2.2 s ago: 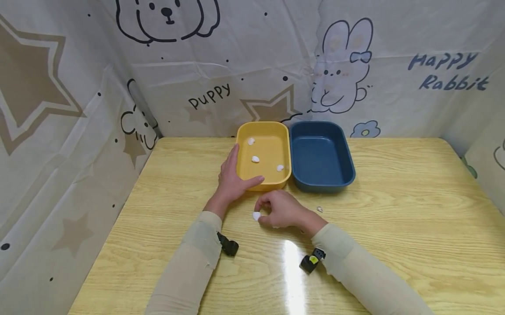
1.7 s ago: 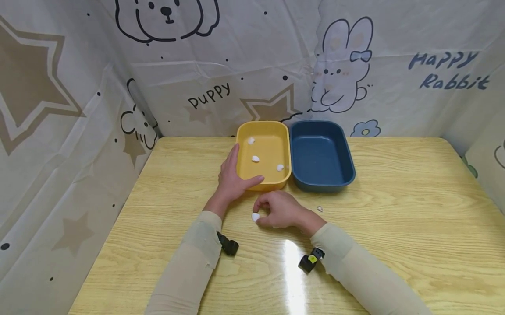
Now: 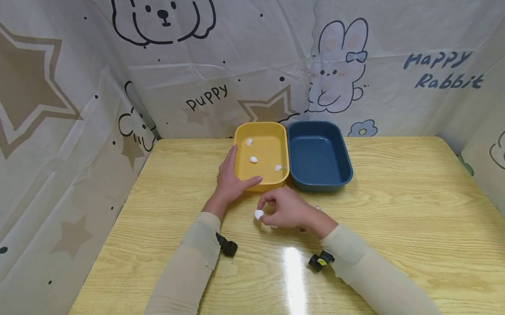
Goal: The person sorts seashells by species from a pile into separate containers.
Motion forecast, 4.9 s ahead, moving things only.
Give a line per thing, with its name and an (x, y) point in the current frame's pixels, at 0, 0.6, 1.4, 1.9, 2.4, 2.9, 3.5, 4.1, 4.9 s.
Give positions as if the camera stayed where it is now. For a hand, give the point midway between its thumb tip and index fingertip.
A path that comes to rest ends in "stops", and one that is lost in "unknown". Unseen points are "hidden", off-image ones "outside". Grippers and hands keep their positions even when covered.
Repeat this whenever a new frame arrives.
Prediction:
white seashell: (259, 214) (260, 204) (261, 181) (263, 164) (265, 151) (271, 143) (270, 144) (279, 163) (279, 163)
right hand: (259, 213) (261, 204) (262, 182) (263, 166) (266, 153) (271, 145) stops

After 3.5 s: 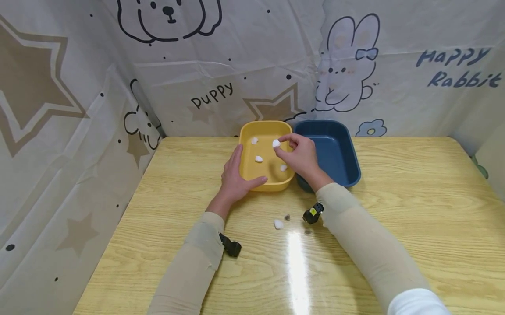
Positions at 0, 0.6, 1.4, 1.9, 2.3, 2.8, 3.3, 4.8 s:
white seashell: (276, 144) (284, 163) stops
right hand: (276, 145) (277, 145) (280, 147) (280, 156) (280, 166) (278, 180) (278, 190) (278, 221)

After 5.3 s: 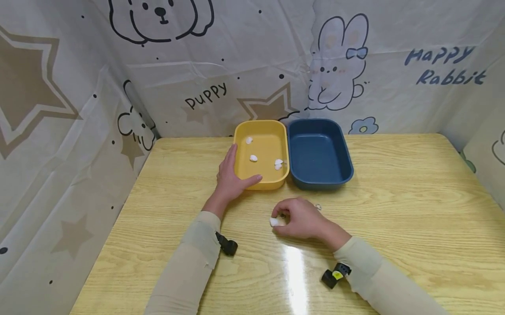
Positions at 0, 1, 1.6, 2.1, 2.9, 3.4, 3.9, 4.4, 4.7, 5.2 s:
white seashell: (274, 222) (274, 221) (274, 216) (270, 207) (264, 183) (262, 169) (263, 155) (265, 146) stops
right hand: (273, 222) (274, 220) (273, 216) (270, 207) (264, 185) (262, 171) (263, 157) (265, 148) stops

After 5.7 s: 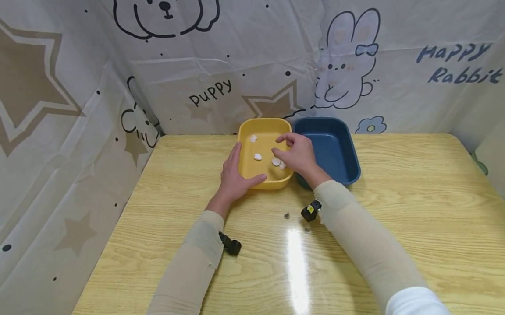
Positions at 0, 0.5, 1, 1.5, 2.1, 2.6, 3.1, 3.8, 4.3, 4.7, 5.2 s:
right hand: (274, 146) (275, 146) (279, 147) (284, 153) (298, 167) (310, 180) (320, 192) (323, 203) stops

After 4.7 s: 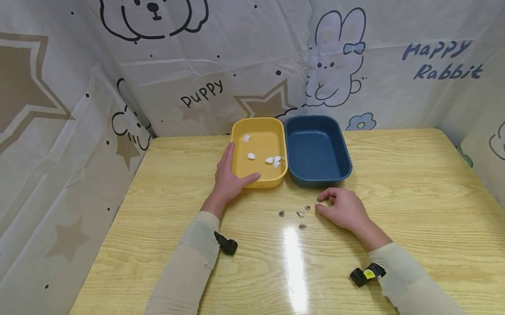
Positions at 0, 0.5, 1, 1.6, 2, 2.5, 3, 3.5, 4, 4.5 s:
small brown and white seashell: (317, 203) (317, 203) (317, 203) (317, 204) (316, 204) (315, 205) (316, 204) (317, 203) (315, 200) (311, 189)
right hand: (316, 202) (315, 203) (315, 203) (318, 204) (314, 203) (313, 203) (314, 204) (314, 203) (313, 199) (310, 189)

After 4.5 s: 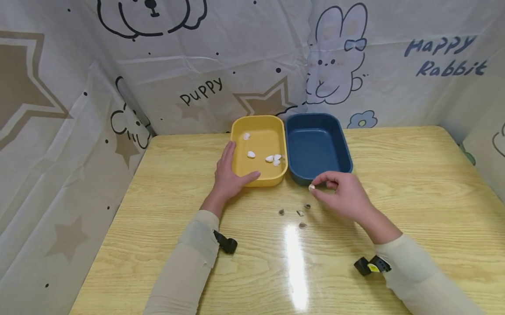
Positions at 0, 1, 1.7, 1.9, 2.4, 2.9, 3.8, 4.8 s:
small brown and white seashell: (312, 187) (306, 149) (301, 139) (300, 138) (299, 138) (300, 160) stops
right hand: (310, 188) (304, 149) (299, 139) (298, 138) (297, 136) (299, 137) (301, 139) (306, 165)

